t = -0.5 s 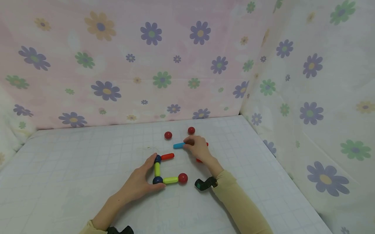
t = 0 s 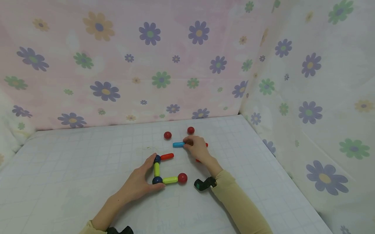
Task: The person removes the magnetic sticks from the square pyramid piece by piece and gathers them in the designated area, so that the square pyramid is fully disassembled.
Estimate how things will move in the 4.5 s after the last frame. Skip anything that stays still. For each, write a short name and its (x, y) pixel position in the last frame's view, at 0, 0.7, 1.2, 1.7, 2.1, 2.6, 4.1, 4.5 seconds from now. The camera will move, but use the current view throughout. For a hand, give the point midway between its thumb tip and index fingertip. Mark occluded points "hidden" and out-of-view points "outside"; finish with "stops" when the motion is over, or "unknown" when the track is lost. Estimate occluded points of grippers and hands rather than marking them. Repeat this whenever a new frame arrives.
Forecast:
right hand: (187, 144) (187, 144) (188, 143) (185, 140) (184, 149) (185, 160) (182, 181) (181, 182)

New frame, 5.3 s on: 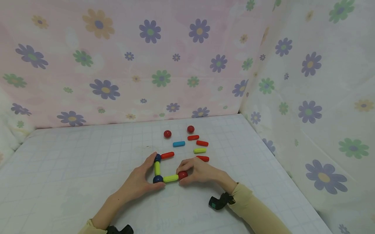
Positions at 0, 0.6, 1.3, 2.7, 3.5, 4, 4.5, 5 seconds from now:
red magnetic ball: (183, 175) (184, 174) (185, 170) (185, 163) (183, 150) (182, 140) (180, 134) (178, 134)
right hand: (180, 180) (180, 179) (181, 175) (184, 165) (184, 152) (183, 140) (182, 132) (180, 132)

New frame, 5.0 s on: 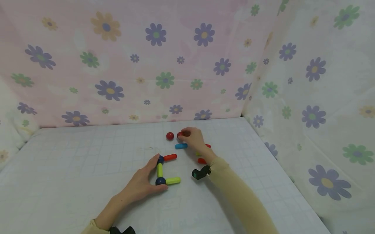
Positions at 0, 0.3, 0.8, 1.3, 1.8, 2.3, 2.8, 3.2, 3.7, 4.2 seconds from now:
right hand: (183, 134) (183, 135) (183, 135) (186, 133) (181, 145) (175, 154) (174, 157) (173, 158) (172, 161) (170, 162)

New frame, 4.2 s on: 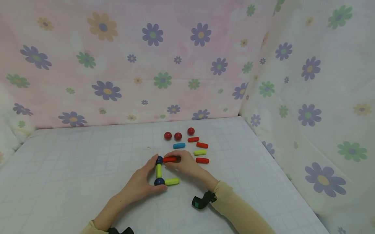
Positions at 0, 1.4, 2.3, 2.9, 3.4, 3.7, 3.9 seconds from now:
red magnetic stick: (170, 159) (170, 161) (187, 149) (186, 151) (183, 156) stops
right hand: (168, 162) (167, 163) (187, 150) (190, 150) (188, 154) stops

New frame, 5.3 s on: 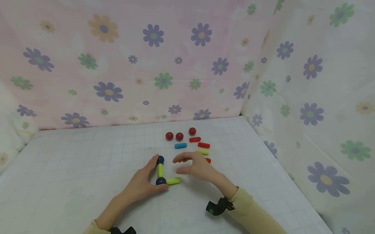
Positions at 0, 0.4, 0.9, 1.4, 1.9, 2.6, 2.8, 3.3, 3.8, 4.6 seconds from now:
yellow magnetic stick: (174, 181) (174, 181) (174, 181) (173, 180) (174, 181) (174, 180) (174, 179) (174, 180) (179, 172) (190, 165)
right hand: (178, 167) (176, 179) (176, 182) (176, 182) (173, 183) (170, 184) (170, 185) (171, 186) (176, 175) (190, 167)

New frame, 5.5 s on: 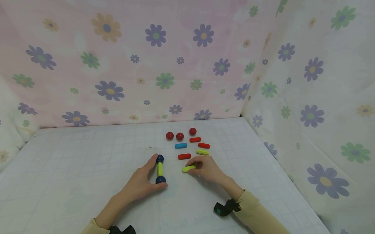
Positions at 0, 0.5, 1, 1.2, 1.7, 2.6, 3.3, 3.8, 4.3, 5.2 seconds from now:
dark blue magnetic ball: hidden hidden (160, 158) (160, 158) (163, 160) (169, 164) (175, 167) (175, 167) (175, 168) (176, 164)
dark blue magnetic ball: hidden hidden (160, 180) (161, 180) (160, 183) (157, 185) (152, 174) (152, 172) stops
right hand: (191, 170) (191, 169) (188, 165) (181, 160) (166, 161) (170, 165) (174, 168) (174, 168) (174, 168) (176, 165)

